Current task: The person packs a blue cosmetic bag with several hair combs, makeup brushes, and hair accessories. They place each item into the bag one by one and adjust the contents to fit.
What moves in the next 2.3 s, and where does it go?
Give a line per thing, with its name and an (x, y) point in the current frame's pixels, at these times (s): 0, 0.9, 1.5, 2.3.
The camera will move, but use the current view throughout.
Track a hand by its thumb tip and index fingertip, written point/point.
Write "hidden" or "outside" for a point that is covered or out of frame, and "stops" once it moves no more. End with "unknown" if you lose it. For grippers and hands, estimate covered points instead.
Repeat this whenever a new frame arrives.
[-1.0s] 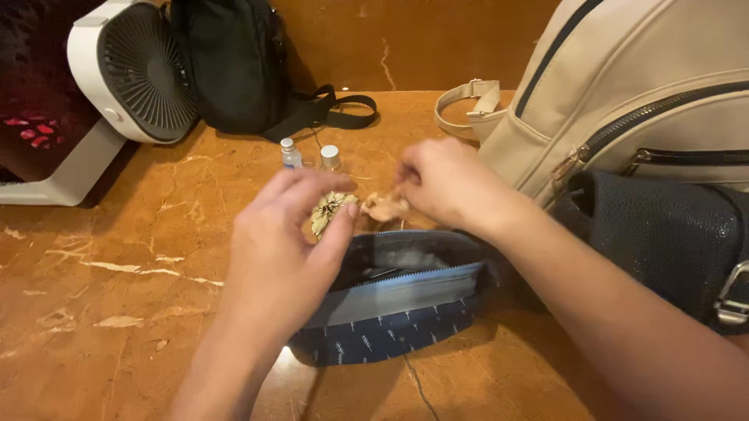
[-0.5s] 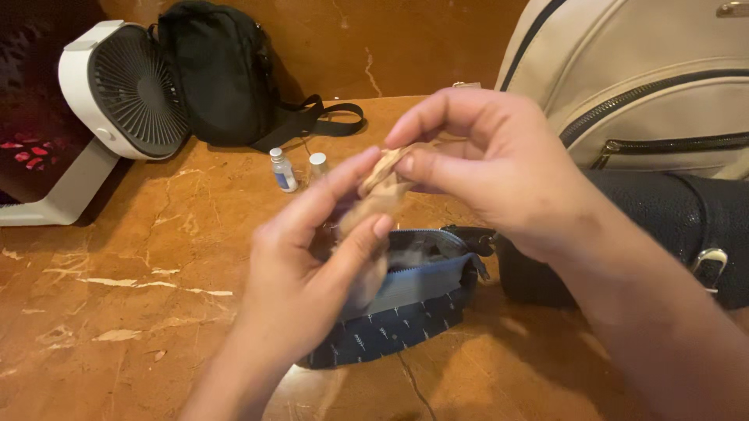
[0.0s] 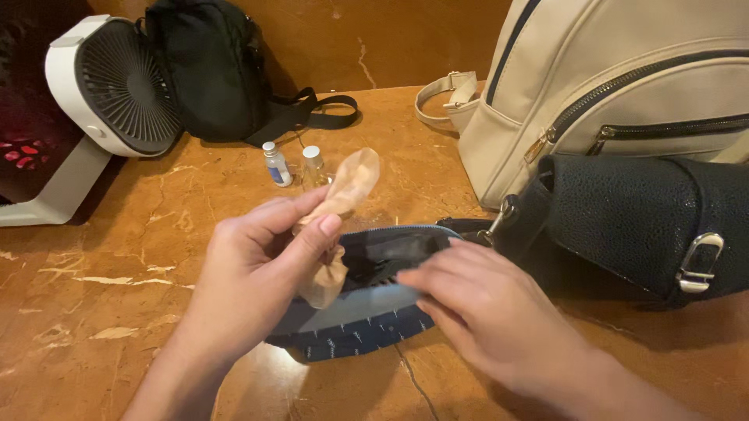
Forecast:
peach fabric scrunchie: (337, 216) (411, 298) (402, 297) (380, 321)
left hand: (330, 222)/(335, 198) (388, 321)/(404, 302) (369, 322)/(389, 292) (368, 383)/(360, 332)
right hand: (423, 312)/(409, 282) (450, 348)/(417, 323) (435, 350)/(416, 332) (416, 343)/(403, 321)

